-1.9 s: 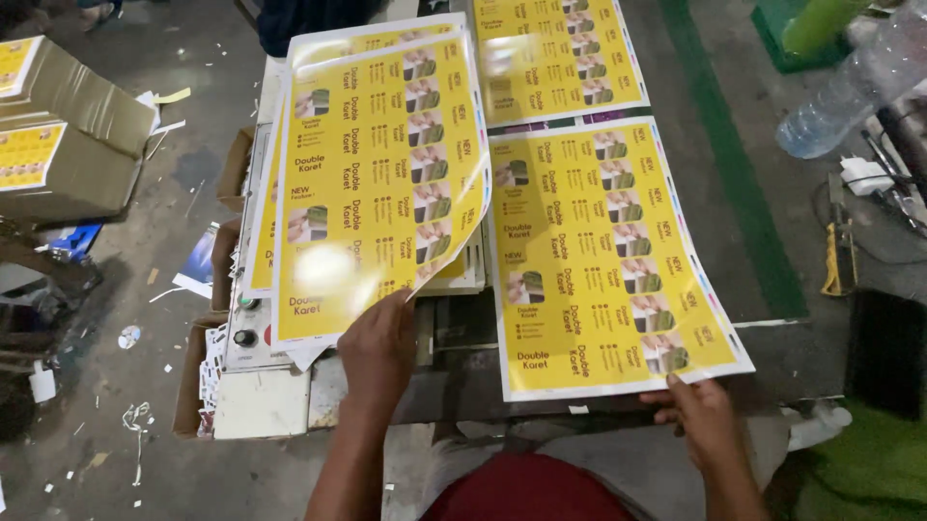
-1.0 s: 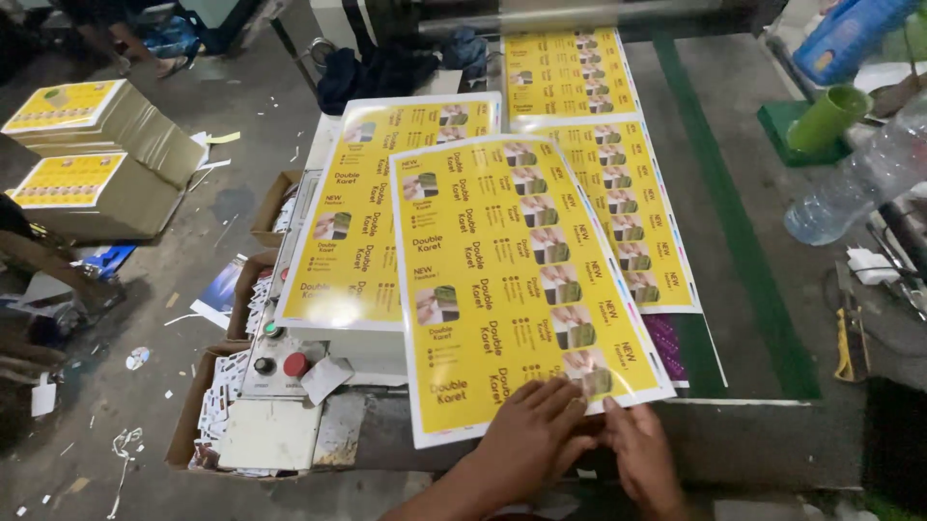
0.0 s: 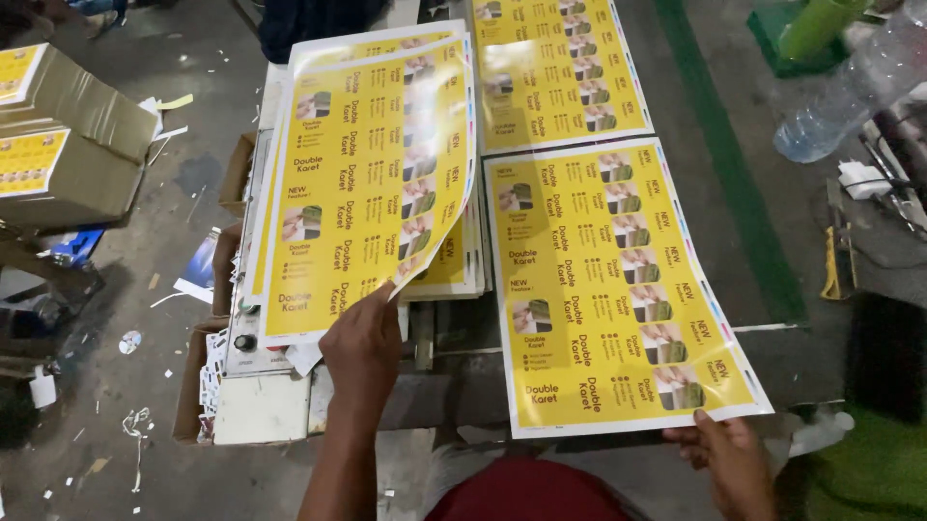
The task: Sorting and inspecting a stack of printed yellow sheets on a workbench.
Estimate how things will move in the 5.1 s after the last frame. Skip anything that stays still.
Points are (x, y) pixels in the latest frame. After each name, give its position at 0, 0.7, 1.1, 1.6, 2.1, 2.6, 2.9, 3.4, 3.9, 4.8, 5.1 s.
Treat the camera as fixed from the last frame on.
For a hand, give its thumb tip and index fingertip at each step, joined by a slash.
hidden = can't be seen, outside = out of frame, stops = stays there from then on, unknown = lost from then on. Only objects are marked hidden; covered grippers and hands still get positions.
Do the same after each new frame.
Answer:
yellow printed sheet: (608, 282) outside outside outside outside outside outside outside outside hidden hidden
yellow printed sheet: (371, 188) (382, 206) (490, 249) (531, 239) (626, 267) (602, 234) (592, 188) (546, 63) stops
yellow printed sheet: hidden (352, 155) (352, 155) (352, 155) (376, 162) (371, 175) (371, 176) (456, 233) (581, 256) (595, 219) (562, 10)
yellow printed sheet: hidden hidden hidden hidden hidden hidden hidden (304, 180) (365, 174) (372, 180) (371, 187)
left hand: (386, 304)/(387, 286) (417, 344)/(420, 313) (564, 394)/(558, 352) (570, 405)/(571, 362) (434, 312)/(402, 277) (409, 314)/(408, 290) (388, 296)/(394, 284) (571, 377)/(558, 335) (429, 317)/(431, 302) (405, 316)/(406, 305) (387, 304)/(391, 294)
right hand: (706, 417)/(692, 417) (661, 354)/(662, 331) (572, 374)/(559, 354) (609, 359)/(601, 345) (732, 396)/(730, 395) (693, 342)/(687, 336) (683, 292)/(696, 279) (578, 378)/(573, 346) (687, 366)/(680, 356) (670, 314)/(671, 319) (663, 351)/(661, 329)

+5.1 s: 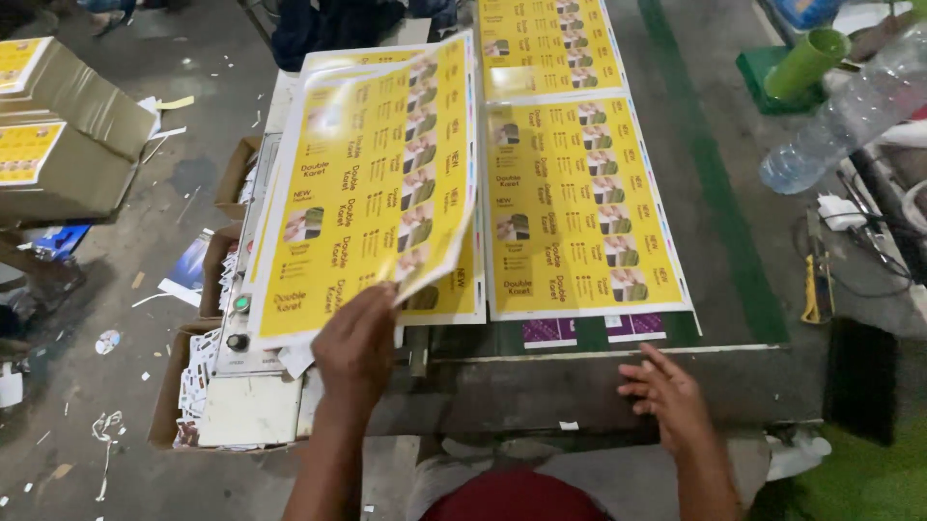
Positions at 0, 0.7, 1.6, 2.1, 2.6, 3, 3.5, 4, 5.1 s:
yellow printed sheet: (374, 195) (517, 261) (603, 274) (553, 89) stops
yellow printed sheet: hidden (354, 193) (375, 186) (377, 203) (513, 264) (590, 273) (615, 267) (579, 237) (557, 29)
yellow printed sheet: hidden hidden hidden hidden (375, 202) (386, 188) (364, 168) (369, 194) (410, 202)
left hand: (387, 307)/(391, 297) (471, 378)/(471, 327) (388, 331)/(392, 306) (368, 314)/(375, 298) (566, 422)/(564, 386) (470, 332)/(426, 280) (456, 325)/(428, 272) (417, 323)/(420, 300) (448, 314)/(454, 287)
right hand: (646, 368)/(644, 348) (619, 372)/(606, 365) (683, 398)/(676, 391) (668, 349)/(670, 332) (585, 396)/(575, 375) (703, 388)/(695, 379) (726, 378)/(721, 376) (658, 359)/(651, 354) (582, 374)/(565, 349)

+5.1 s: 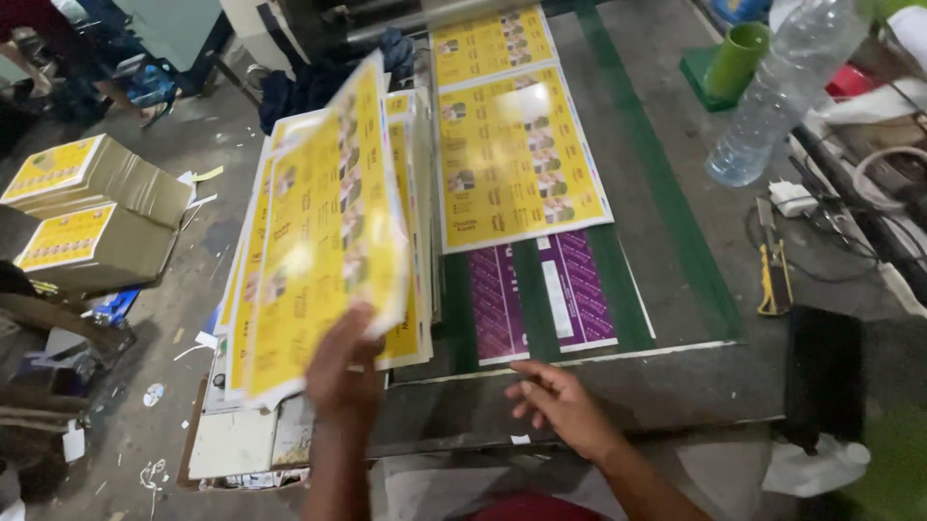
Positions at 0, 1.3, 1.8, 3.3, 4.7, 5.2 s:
yellow printed sheet: (326, 239) (532, 235) (513, 184) (513, 184) hidden hidden
yellow printed sheet: hidden (299, 257) (270, 263) (513, 252) (429, 130) (429, 130)
yellow printed sheet: hidden hidden hidden (255, 257) (533, 326) (484, 289)
yellow printed sheet: hidden hidden hidden hidden (300, 208) (303, 243)
left hand: (368, 339)/(364, 314) (369, 363)/(370, 345) (295, 345)/(292, 325) (342, 370)/(343, 344) (328, 323)/(326, 306) (333, 350)/(328, 339)
right hand: (525, 390)/(512, 365) (626, 323)/(625, 314) (577, 320)/(581, 300) (631, 335)/(626, 331) (721, 455)/(721, 444) (677, 419)/(674, 406)

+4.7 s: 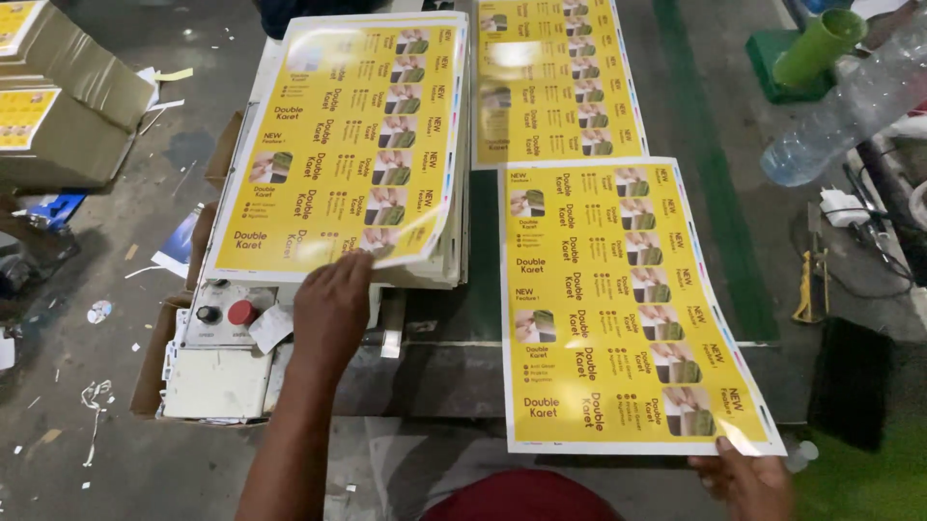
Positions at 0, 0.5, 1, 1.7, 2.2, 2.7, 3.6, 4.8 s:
yellow printed sheet: (626, 304) (597, 259) (572, 202) (561, 13) (561, 13) (561, 13) (561, 13) hidden
yellow printed sheet: (348, 142) (359, 180) (354, 194) (497, 239) (628, 272) (579, 245) (562, 17) (562, 17)
yellow printed sheet: hidden hidden (331, 139) (331, 139) (331, 139) (349, 165) (529, 254) (578, 247)
yellow printed sheet: hidden hidden hidden hidden hidden hidden (338, 139) (372, 182)
left hand: (363, 276)/(363, 257) (375, 306)/(372, 293) (379, 301)/(379, 291) (565, 394)/(563, 360) (405, 292)/(377, 251) (382, 284)/(381, 265) (524, 359)/(513, 319) (389, 298)/(386, 287)
right hand: (727, 443)/(725, 433) (695, 407)/(690, 394) (651, 301)/(648, 300) (578, 365)/(567, 352) (713, 400)/(706, 396) (653, 357)/(650, 356) (637, 376)/(625, 366) (655, 370)/(651, 366)

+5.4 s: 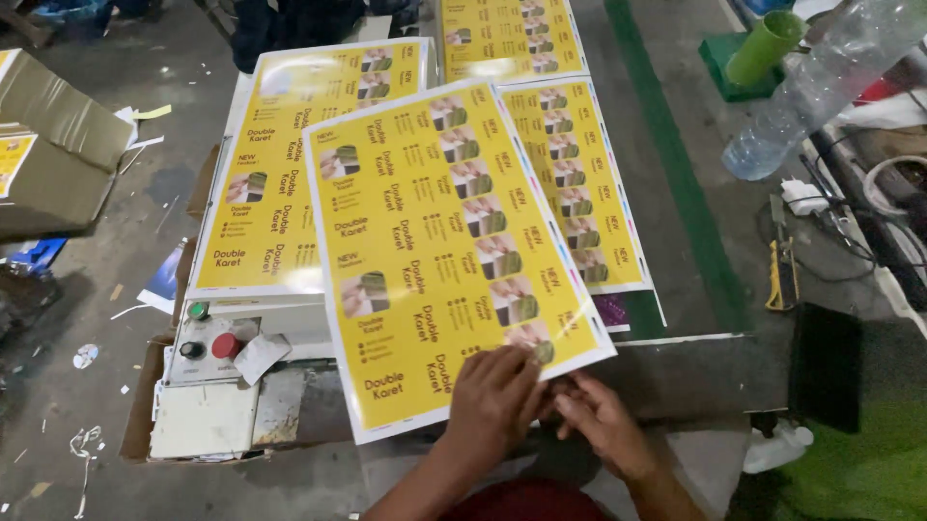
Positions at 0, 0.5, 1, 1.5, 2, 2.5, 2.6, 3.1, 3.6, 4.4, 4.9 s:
yellow printed sheet: (452, 253) (572, 275) (593, 295) (550, 253) (512, 105) stops
yellow printed sheet: (297, 162) (297, 162) (324, 174) (340, 197) (415, 250) (561, 286) (581, 288) (591, 305) (554, 268) (499, 99) (499, 99)
yellow printed sheet: hidden hidden hidden (304, 165) (304, 165) (304, 165) (304, 165) (323, 182) (325, 216) (465, 269) (585, 286)
left hand: (541, 383)/(538, 359) (400, 308)/(356, 265) (346, 294)/(345, 283) (389, 322)/(388, 309) (526, 385)/(523, 359) (390, 298)/(364, 266) (393, 310)/(349, 265) (337, 289)/(334, 279) (368, 318)/(360, 310) (566, 419)/(558, 389) (396, 314)/(346, 270)
right hand: (562, 404)/(552, 372) (677, 403)/(670, 410) (693, 432)/(687, 427) (636, 377)/(629, 374) (587, 401)/(576, 371) (678, 406)/(673, 403) (693, 414)/(686, 408) (693, 436)/(687, 430) (646, 384)/(635, 385) (584, 391)/(573, 383) (685, 422)/(679, 414)

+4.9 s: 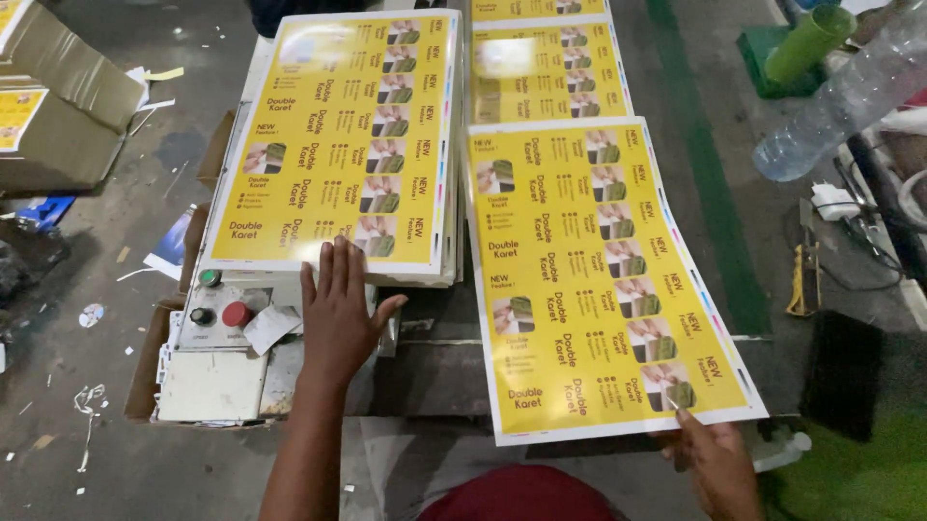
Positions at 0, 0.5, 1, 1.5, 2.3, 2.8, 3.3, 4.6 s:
yellow printed sheet: (601, 278) (601, 290) (574, 234) (537, 62) (537, 62) (537, 62) (537, 62) hidden
yellow printed sheet: (345, 139) (360, 169) (372, 198) (467, 244) (606, 285) (580, 283) (566, 221) (566, 221)
yellow printed sheet: hidden hidden (270, 137) (270, 137) (270, 137) (367, 182) (362, 199) (611, 305)
yellow printed sheet: hidden hidden hidden hidden hidden (250, 144) (250, 144) (342, 146)
left hand: (403, 298)/(352, 250) (369, 290)/(363, 287) (390, 313)/(388, 301) (552, 388)/(547, 362) (369, 283)/(356, 255) (375, 308)/(373, 294) (404, 331)/(406, 308) (347, 268)/(349, 257)
right hand: (687, 417)/(681, 408) (682, 432)/(671, 435) (642, 349)/(636, 344) (583, 393)/(570, 366) (703, 426)/(697, 418) (672, 424)/(662, 430) (670, 373)/(671, 354) (707, 441)/(704, 429)

